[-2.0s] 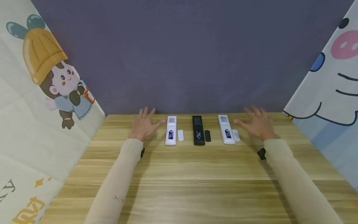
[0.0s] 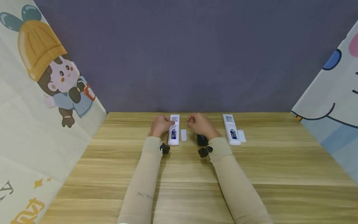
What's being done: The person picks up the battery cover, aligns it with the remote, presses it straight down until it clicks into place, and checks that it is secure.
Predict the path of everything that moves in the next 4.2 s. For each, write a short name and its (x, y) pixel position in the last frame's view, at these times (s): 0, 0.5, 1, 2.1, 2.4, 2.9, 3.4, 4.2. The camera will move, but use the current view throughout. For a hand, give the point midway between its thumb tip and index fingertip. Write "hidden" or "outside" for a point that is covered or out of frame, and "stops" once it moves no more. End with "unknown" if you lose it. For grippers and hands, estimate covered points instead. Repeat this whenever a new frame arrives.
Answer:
right hand: (188, 124) (185, 130) (185, 133) (185, 133) (186, 131) (186, 130) stops

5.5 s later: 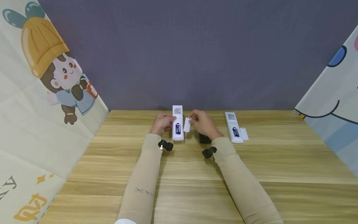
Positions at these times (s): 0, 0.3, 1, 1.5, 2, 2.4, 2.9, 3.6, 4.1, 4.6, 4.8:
white battery cover: (187, 125) (187, 124) (186, 123) (184, 123) (181, 127) (180, 128) (179, 129) stops
right hand: (190, 120) (190, 119) (189, 117) (188, 118) (186, 121) (184, 122) (183, 123) (182, 124) stops

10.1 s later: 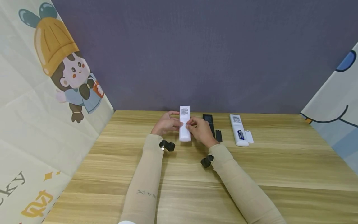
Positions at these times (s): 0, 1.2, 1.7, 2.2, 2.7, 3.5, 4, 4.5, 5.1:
right hand: (188, 126) (188, 127) (186, 130) (184, 132) stops

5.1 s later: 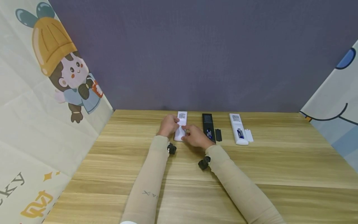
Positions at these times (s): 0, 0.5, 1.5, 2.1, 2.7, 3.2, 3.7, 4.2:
left hand: (179, 124) (179, 124) (189, 114) (202, 121) (208, 125) (211, 127) stops
right hand: (183, 133) (184, 133) (207, 120) (217, 125) (220, 129) stops

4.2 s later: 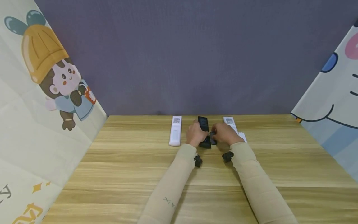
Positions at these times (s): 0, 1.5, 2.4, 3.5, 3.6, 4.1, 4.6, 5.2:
black remote control: (205, 133) (204, 132) (205, 128) stops
black battery cover: (213, 138) (213, 138) (215, 129) (214, 126) (214, 126) (213, 126) stops
left hand: (206, 129) (204, 128) (204, 123) (205, 121) stops
right hand: (214, 135) (214, 132) (217, 124) (217, 119) (216, 119) (216, 119) stops

